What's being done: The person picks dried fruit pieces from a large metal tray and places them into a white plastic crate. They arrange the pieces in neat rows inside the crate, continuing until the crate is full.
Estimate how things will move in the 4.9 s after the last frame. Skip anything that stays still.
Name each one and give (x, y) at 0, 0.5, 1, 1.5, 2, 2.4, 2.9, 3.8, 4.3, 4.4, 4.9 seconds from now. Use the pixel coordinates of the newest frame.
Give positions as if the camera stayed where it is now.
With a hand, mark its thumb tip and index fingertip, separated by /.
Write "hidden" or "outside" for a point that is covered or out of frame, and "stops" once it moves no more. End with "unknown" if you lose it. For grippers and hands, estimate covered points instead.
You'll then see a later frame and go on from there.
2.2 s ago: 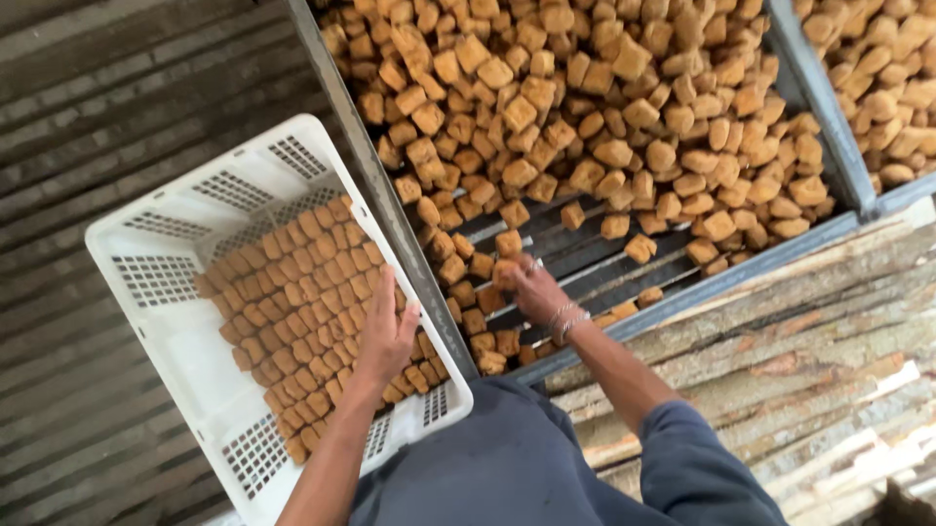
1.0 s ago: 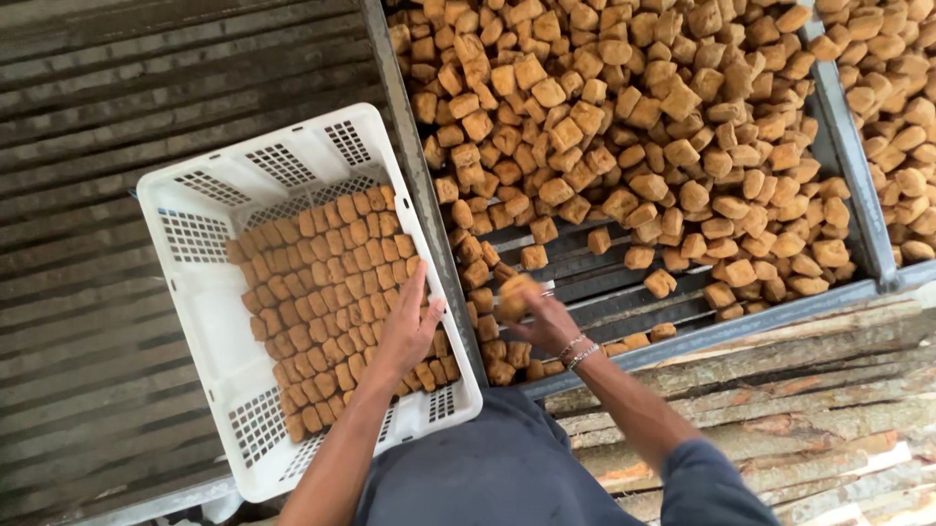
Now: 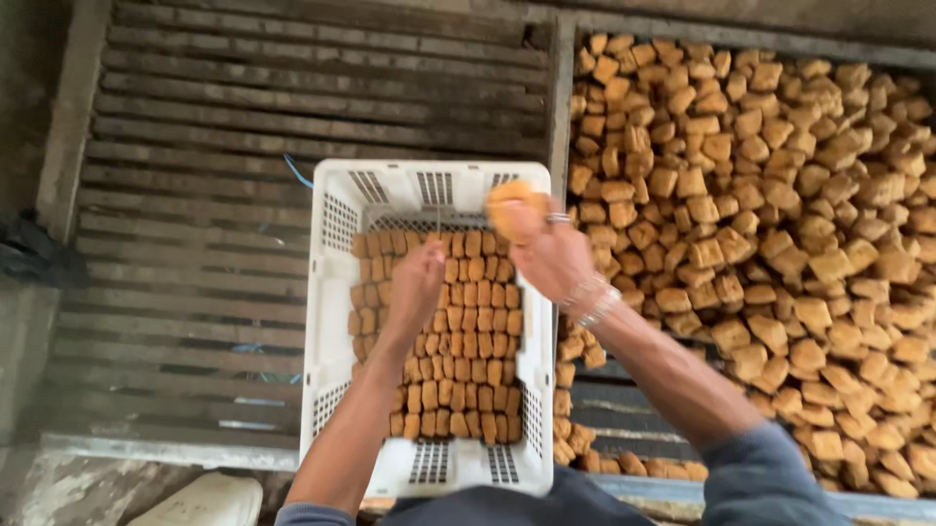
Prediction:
first handful of golden-brown cubes: (513, 209) (467, 216) (482, 198) stops
second handful of golden-brown cubes: hidden hidden hidden (756, 404) (755, 404) (778, 387) (742, 342) (674, 345) (737, 336) (700, 333) (677, 305)
left hand: (440, 250)/(443, 247) (443, 224)/(447, 208) (437, 232)/(430, 226) (468, 222)/(454, 184) (446, 257)/(433, 226) (389, 272)/(382, 252) (528, 326)/(526, 297) (505, 361)/(497, 338) (489, 360)/(484, 342) (487, 359)/(482, 342) (410, 319)/(408, 302)
right hand: (527, 244)/(518, 214) (474, 222)/(447, 208) (472, 248)/(470, 221) (750, 409)/(767, 408) (723, 391)/(741, 403) (738, 381)/(762, 388) (695, 338)/(731, 329) (624, 347)/(659, 331) (685, 337)/(738, 329) (665, 348)/(696, 330) (625, 304)/(698, 289)

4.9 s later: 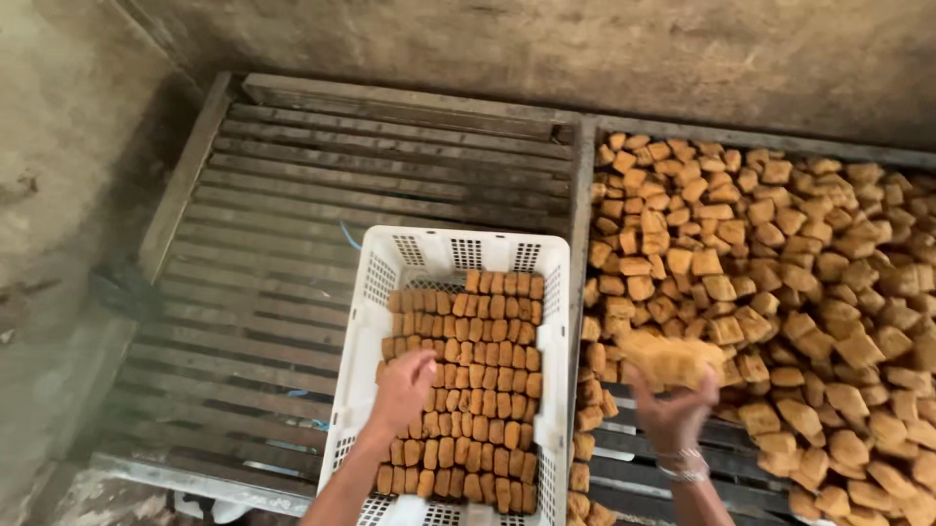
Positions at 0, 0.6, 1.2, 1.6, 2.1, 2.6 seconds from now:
second handful of golden-brown cubes: (670, 359) (427, 263) (430, 271) (435, 256) stops
left hand: (434, 366)/(434, 352) (404, 255)/(409, 251) (418, 272)/(415, 255) (450, 327)/(454, 322) (471, 402)/(487, 385) (481, 314)/(487, 296)
right hand: (630, 367)/(696, 356) (439, 276)/(414, 263) (447, 274)/(437, 259) (484, 426)/(486, 414) (493, 426)/(491, 408) (489, 359)/(494, 332)

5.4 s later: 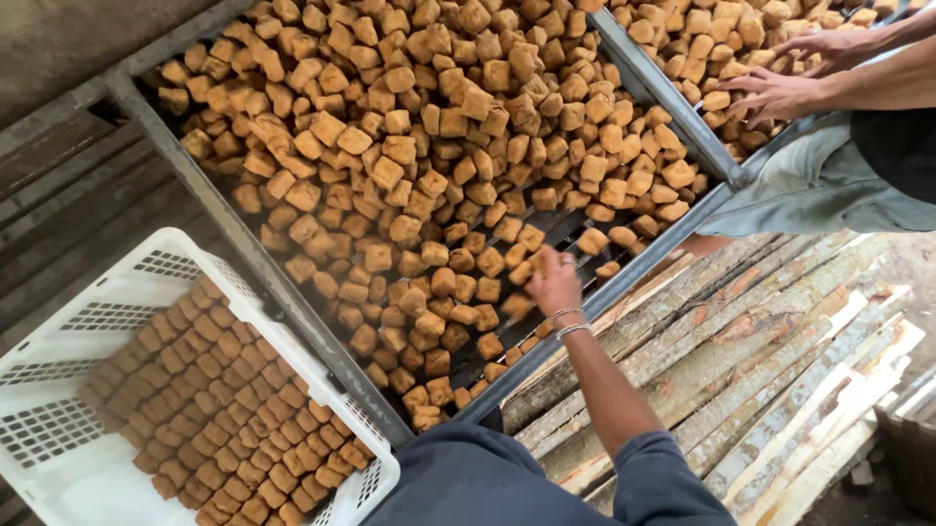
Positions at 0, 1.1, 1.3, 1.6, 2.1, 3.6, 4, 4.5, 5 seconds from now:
third handful of golden-brown cubes: (538, 263) (533, 274) (534, 283) (508, 282) (485, 274) (272, 374) (274, 453) (319, 459) (306, 449)
left hand: (130, 492)/(121, 503) outside outside outside outside (230, 448)/(243, 412) (208, 497)/(214, 475) (290, 475)/(304, 472) (306, 490)/(301, 478)
right hand: (542, 267)/(549, 246) (536, 296)/(539, 269) (520, 299)/(532, 273) (501, 312)/(507, 279) (480, 297)/(482, 262) (250, 453)/(264, 350) (295, 476)/(261, 462) (317, 482)/(307, 458) (298, 489)/(294, 475)

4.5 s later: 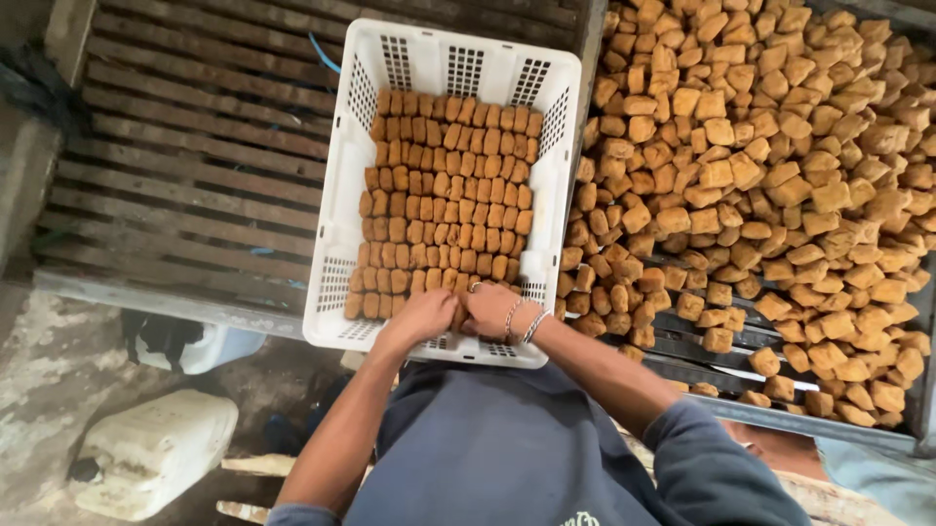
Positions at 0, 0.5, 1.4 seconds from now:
third handful of golden-brown cubes: (462, 307) (467, 292) (488, 322)
left hand: (455, 298)/(452, 304) (447, 317)/(446, 305) (450, 322)/(447, 300)
right hand: (467, 322)/(469, 299) (470, 314)/(472, 303) (645, 338)/(668, 328)

